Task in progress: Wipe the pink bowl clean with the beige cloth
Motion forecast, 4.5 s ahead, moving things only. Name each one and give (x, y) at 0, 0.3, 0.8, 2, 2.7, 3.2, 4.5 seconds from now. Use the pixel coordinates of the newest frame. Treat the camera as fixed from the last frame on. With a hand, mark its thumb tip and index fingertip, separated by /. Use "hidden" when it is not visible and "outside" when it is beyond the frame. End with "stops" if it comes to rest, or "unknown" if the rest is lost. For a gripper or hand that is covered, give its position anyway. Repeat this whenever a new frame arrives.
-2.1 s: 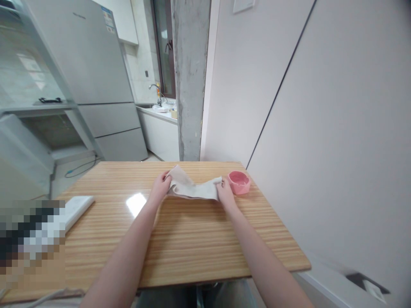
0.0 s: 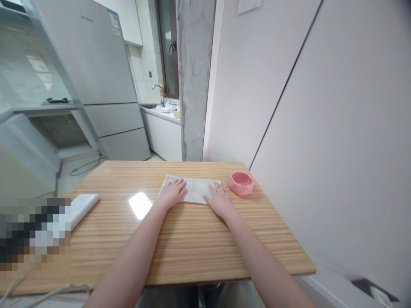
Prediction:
pink bowl: (241, 183) (241, 183) (241, 183) (241, 183) (241, 183) (240, 181) (128, 178)
beige cloth: (194, 190) (193, 190) (186, 189) (258, 217) (265, 217) stops
left hand: (185, 187)/(185, 182) (167, 185)/(162, 187) (164, 176)/(165, 172) (200, 197)/(198, 203) (199, 200)/(200, 201) (200, 200)/(198, 204) (141, 183)/(133, 182)
right hand: (205, 197)/(210, 186) (206, 196)/(212, 186) (202, 204)/(203, 191) (256, 219)/(261, 212) (200, 197)/(192, 193) (234, 183)/(237, 178) (208, 189)/(205, 190)

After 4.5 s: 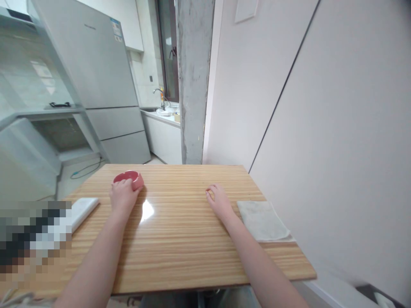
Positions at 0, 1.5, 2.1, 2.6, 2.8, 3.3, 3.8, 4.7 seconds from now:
pink bowl: (128, 181) (126, 186) (126, 186) (126, 186) (126, 186) (126, 186) (128, 186) (195, 193)
beige cloth: (263, 221) (130, 216) (115, 219) stops
left hand: (141, 186)/(133, 186) (122, 208)/(120, 191) (198, 196)/(202, 194) (200, 201)/(207, 200) (201, 202)/(207, 201) (151, 176)/(145, 165) (139, 184)/(131, 183) (199, 206)/(197, 207)
right hand: (207, 193)/(205, 193) (202, 199)/(202, 194) (205, 199)/(201, 186) (203, 202)/(196, 195) (204, 202)/(196, 195) (202, 200)/(201, 187) (202, 201)/(199, 190) (206, 187)/(201, 184)

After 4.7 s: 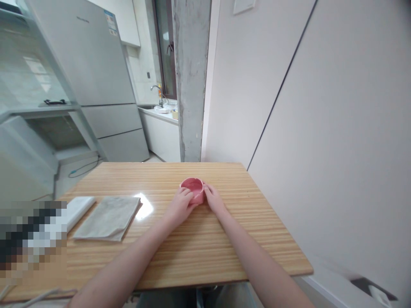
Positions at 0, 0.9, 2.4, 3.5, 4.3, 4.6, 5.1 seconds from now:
beige cloth: (109, 218) (109, 218) (219, 178) (195, 194) (194, 196) (198, 194) (199, 194)
left hand: (197, 203)/(194, 204) (109, 195)/(116, 190) (187, 185)/(181, 178) (187, 183)/(184, 182) (186, 187)/(184, 173) (193, 187)/(184, 175) (193, 187)/(184, 173)
right hand: (204, 184)/(199, 181) (201, 187)/(197, 182) (213, 186)/(214, 176) (192, 205)/(189, 197) (192, 201)/(188, 198) (195, 201)/(192, 198) (196, 199)/(192, 196)

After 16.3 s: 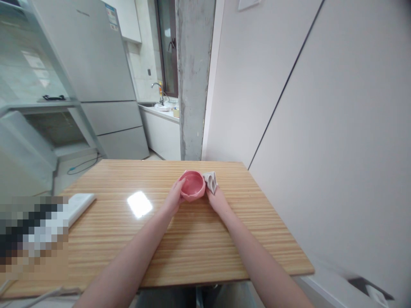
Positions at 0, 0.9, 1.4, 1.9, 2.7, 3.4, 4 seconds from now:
pink bowl: (192, 186) (189, 181) (203, 188) (249, 181) (246, 184) stops
beige cloth: (211, 181) (198, 204) (200, 203) (200, 203) (200, 203) (200, 203) (196, 202)
right hand: (205, 187)/(201, 179) (206, 186)/(195, 198) (212, 182)/(210, 178) (258, 179)/(258, 179) (257, 183)/(253, 184) (220, 183)/(221, 173) (200, 194)/(197, 192)

